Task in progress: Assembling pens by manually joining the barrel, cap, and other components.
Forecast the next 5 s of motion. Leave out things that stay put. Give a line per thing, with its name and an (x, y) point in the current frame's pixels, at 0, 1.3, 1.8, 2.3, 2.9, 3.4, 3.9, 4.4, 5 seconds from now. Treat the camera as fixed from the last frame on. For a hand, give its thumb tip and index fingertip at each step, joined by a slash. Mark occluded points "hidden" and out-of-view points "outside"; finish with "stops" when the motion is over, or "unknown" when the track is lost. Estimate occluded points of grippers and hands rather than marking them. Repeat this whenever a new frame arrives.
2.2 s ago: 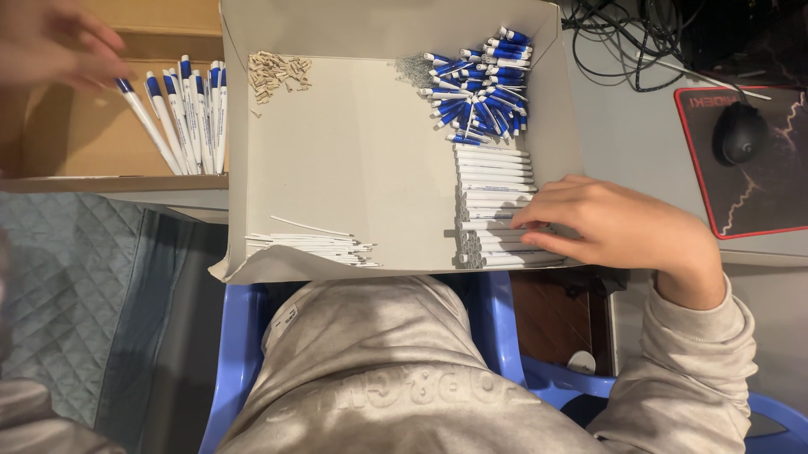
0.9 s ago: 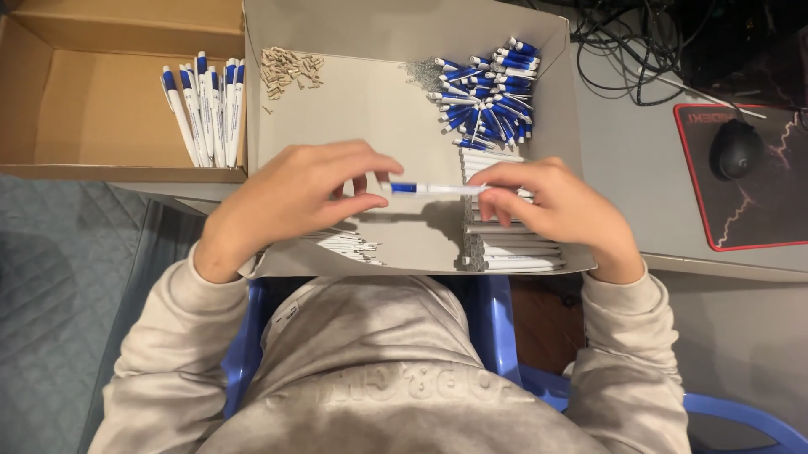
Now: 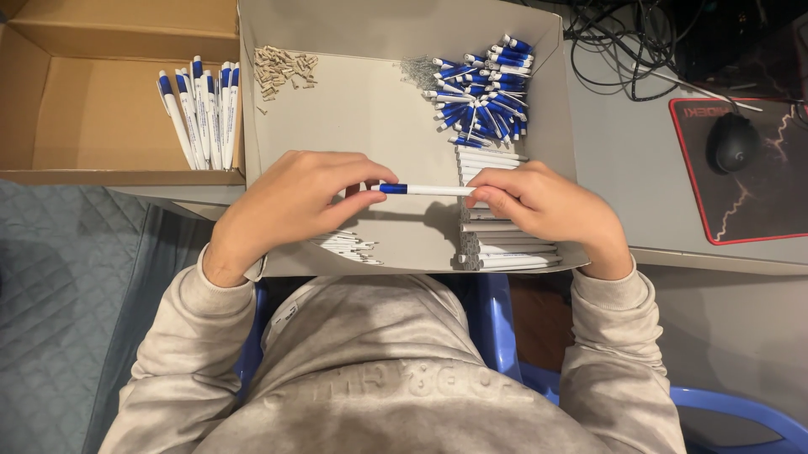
left hand: (381, 195)/(393, 184) (378, 198)/(381, 202) (380, 206)/(391, 188) (374, 199)/(388, 193) (365, 190)/(384, 182) stops
right hand: (477, 187)/(471, 205) (474, 189)/(473, 208) (477, 190)/(471, 205) (477, 195)/(468, 204) (493, 188)/(484, 191) (489, 184)/(484, 200) (494, 181)/(484, 196) (492, 189)/(482, 192) (492, 190)/(486, 193)

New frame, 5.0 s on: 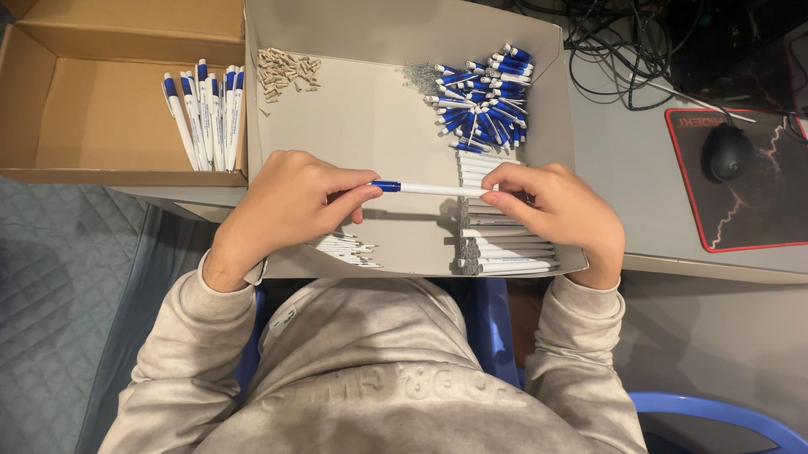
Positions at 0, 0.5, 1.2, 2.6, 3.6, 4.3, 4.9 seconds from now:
left hand: (366, 192)/(388, 186) (366, 193)/(388, 186) (365, 192)/(387, 187) (365, 192)/(387, 188) (366, 193)/(388, 189) (366, 194)/(383, 193) (366, 187)/(369, 209)

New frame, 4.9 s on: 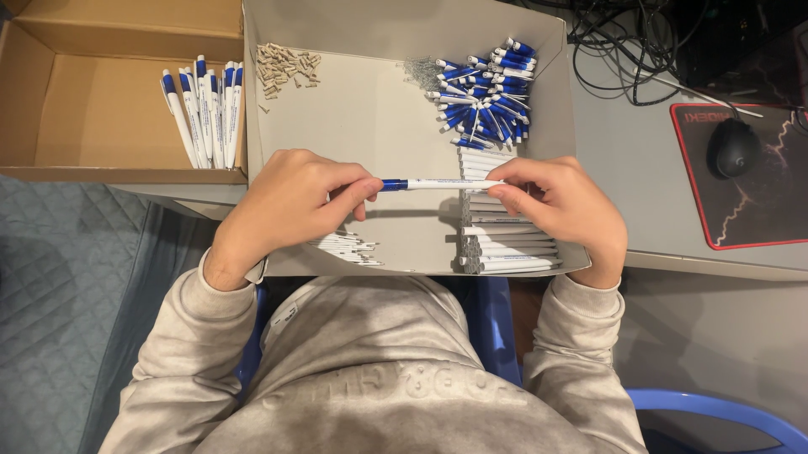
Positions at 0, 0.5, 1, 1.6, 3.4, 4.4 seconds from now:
white pen barrel: (451, 184) (453, 182) (452, 178) (467, 161) (470, 175) (474, 162)
blue pen cap with white clip: (393, 184) (394, 182) (391, 174) (376, 145) (427, 57) hidden
left hand: (367, 185)/(370, 207) (370, 176)/(370, 204) (375, 180)/(387, 174) (359, 148)/(374, 142) (408, 49)/(410, 61) (429, 72)/(446, 82)
right hand: (497, 189)/(481, 188) (500, 184)/(485, 183) (503, 176)/(486, 188) (515, 165)/(495, 172) (522, 177)/(512, 196) (525, 171)/(516, 188)

